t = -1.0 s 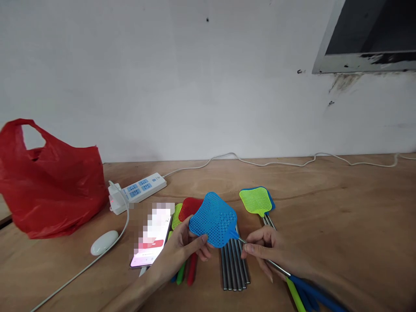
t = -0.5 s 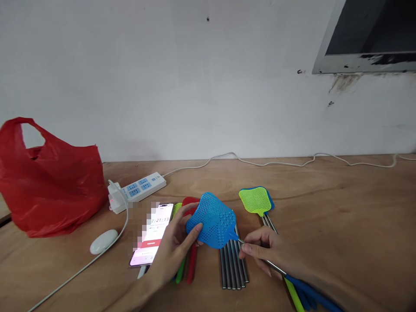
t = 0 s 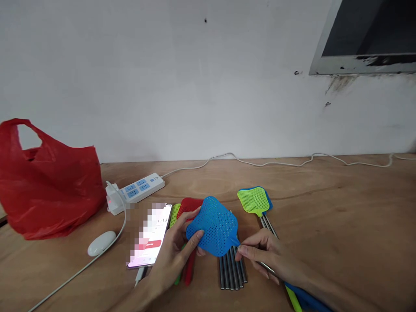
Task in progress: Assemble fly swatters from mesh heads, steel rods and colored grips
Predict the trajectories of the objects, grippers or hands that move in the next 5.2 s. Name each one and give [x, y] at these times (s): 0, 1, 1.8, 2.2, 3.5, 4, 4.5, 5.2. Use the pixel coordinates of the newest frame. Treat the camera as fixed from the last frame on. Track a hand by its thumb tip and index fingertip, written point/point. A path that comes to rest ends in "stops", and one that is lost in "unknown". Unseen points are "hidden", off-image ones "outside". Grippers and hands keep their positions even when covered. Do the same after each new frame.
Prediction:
blue fly swatter: [234, 241] [249, 220] [247, 223] [252, 237] [255, 242] [258, 233] [252, 238] [248, 222]
left hand: [203, 230]/[202, 211] [221, 251]/[219, 259] [211, 247]/[215, 246] [216, 259]/[220, 257] [208, 262]/[201, 271] [191, 263]/[187, 272] [208, 261]/[206, 268] [220, 249]/[218, 267]
right hand: [238, 246]/[235, 266] [250, 214]/[243, 217] [249, 231]/[252, 251] [258, 247]/[260, 240] [263, 240]/[268, 250] [276, 217]/[271, 218] [267, 223]/[272, 233] [286, 209]/[257, 210]

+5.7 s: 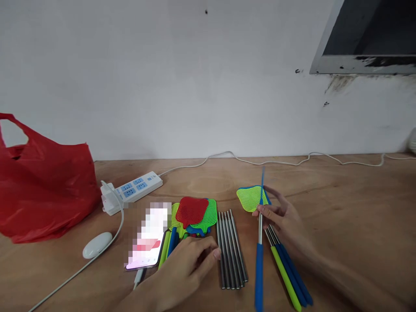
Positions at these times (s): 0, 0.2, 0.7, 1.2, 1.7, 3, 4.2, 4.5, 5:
blue fly swatter: [261, 224] [256, 225] [246, 226] [254, 221] [250, 213] stops
red grip: [193, 239] [193, 239] [193, 239] [193, 239] [193, 239] [201, 257] [207, 252] [210, 248] [210, 250]
steel rod: [239, 246] [239, 246] [239, 246] [239, 246] [239, 246] [252, 249] [252, 220] [249, 222] [249, 225]
left hand: [220, 249]/[213, 269] [215, 248]/[210, 263] [208, 245]/[207, 258] [203, 235]/[201, 246] [187, 223]/[194, 217] [206, 256]/[196, 266] [207, 260]/[212, 259] [211, 252]/[217, 249] [211, 254]/[215, 249]
right hand: [258, 205]/[259, 195] [250, 203]/[257, 197] [250, 220]/[247, 218] [261, 225]/[254, 222] [259, 229]/[256, 228] [244, 244]/[250, 243] [256, 208]/[249, 219] [255, 212]/[250, 218] [253, 220]/[248, 221]

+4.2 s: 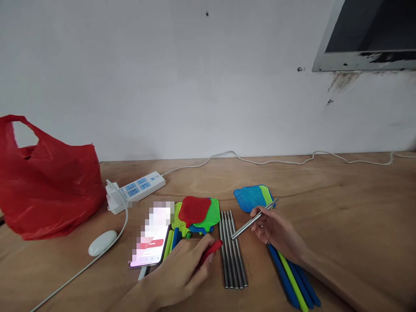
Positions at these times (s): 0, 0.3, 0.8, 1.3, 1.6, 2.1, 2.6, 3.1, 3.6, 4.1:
red grip: [210, 250] [213, 246] [213, 248] [212, 247] [213, 250] [210, 247] [213, 249] [216, 259] hidden hidden
steel rod: [255, 218] [251, 220] [252, 223] [250, 227] [249, 233] [245, 230] [242, 235] [238, 251] [241, 259] [245, 262]
left hand: [210, 258]/[214, 258] [213, 251]/[220, 248] [214, 252]/[218, 248] [214, 250]/[218, 248] [215, 255]/[219, 254] [212, 250]/[214, 250] [216, 253]/[217, 256] [221, 263]/[214, 269] [222, 273]/[218, 279] [228, 273]/[221, 277]
right hand: [259, 207]/[252, 217] [258, 210]/[253, 217] [256, 218]/[251, 220] [248, 229]/[253, 226] [244, 241]/[249, 234] [257, 218]/[265, 236] [251, 225]/[257, 247] [242, 245]/[254, 267] [248, 256]/[265, 273] [257, 258]/[274, 278]

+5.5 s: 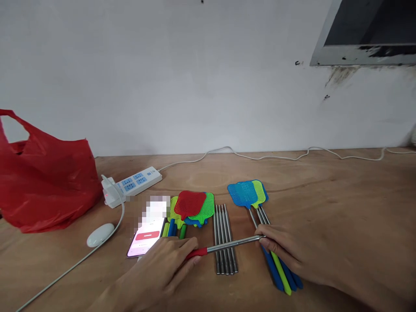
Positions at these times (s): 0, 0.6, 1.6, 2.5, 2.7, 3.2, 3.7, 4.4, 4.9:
red mesh head: [190, 204] [190, 204] [190, 204] [192, 207] [193, 208] [193, 214] [192, 216] [194, 215] [197, 219]
red grip: [196, 253] [198, 254] [217, 240] [254, 233] [250, 234] [250, 233] [273, 248] [275, 260] [280, 262]
steel rod: [235, 243] [237, 241] [239, 224] [272, 207] [260, 203] [260, 200] [244, 206] [231, 232] [234, 239]
left hand: [198, 257]/[195, 263] [200, 258]/[195, 263] [224, 251]/[220, 252] [192, 218]/[192, 212] [194, 221]/[189, 201] [201, 228]/[191, 198] [185, 203]/[188, 203] [188, 205]/[189, 202] [191, 208]/[193, 207]
right hand: [260, 240]/[265, 252] [265, 233]/[270, 246] [248, 209]/[244, 219] [276, 196]/[268, 185] [258, 211]/[248, 203] [256, 208]/[247, 206] [246, 205]/[239, 200] [235, 236]/[225, 234] [237, 242]/[227, 247]

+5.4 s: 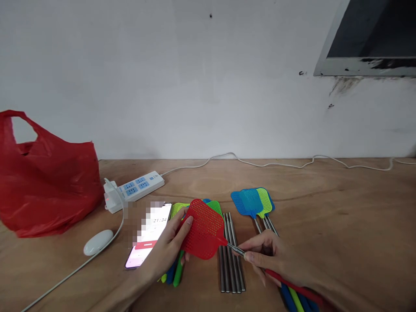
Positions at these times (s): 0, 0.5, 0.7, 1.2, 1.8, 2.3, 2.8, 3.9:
red mesh head: [204, 229] [207, 233] [207, 227] [250, 186] [272, 203] [255, 200] [280, 223] [275, 234]
red grip: [294, 287] [298, 287] [298, 287] [281, 277] [211, 267] [206, 237] [205, 257] hidden
steel rod: [241, 252] [243, 254] [243, 249] [264, 227] [240, 237] [226, 222] [234, 248] [228, 261]
left hand: [197, 217]/[198, 217] [199, 222]/[201, 218] [194, 213]/[196, 208] [201, 218]/[198, 233] [221, 257]/[220, 262] [207, 238]/[206, 246] [216, 256]/[209, 266] [216, 270]/[210, 276]
right hand: [243, 256]/[229, 260] [242, 255]/[233, 265] [242, 249]/[237, 255] [259, 212]/[255, 221] [253, 225]/[241, 224] [275, 202]/[282, 186] [246, 240]/[240, 242] [237, 256]/[245, 261]

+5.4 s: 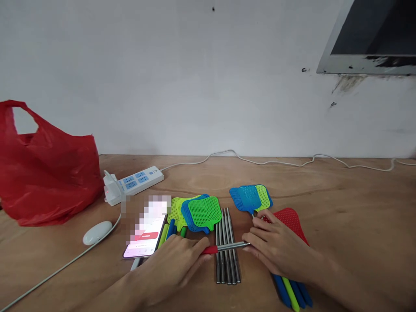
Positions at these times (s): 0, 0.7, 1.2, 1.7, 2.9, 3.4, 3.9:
red mesh head: [288, 224] [272, 221] [268, 228] [264, 209] [255, 189] [253, 187] [241, 194]
red grip: [209, 250] [202, 236] [205, 244] [208, 242] [255, 264] [269, 265] [267, 269]
steel rod: [233, 245] [229, 228] [227, 236] [227, 230] [255, 226] [260, 224] [254, 229]
left hand: [209, 252]/[201, 264] [205, 238]/[201, 244] [203, 248]/[203, 253] [208, 245]/[205, 260] [203, 241]/[207, 245] [202, 244]/[211, 246] [203, 245]/[211, 246]
right hand: [246, 241]/[248, 247] [263, 202]/[260, 199] [257, 209]/[255, 203] [251, 229]/[246, 230] [248, 213]/[257, 219] [252, 210]/[259, 219] [247, 216]/[253, 223]

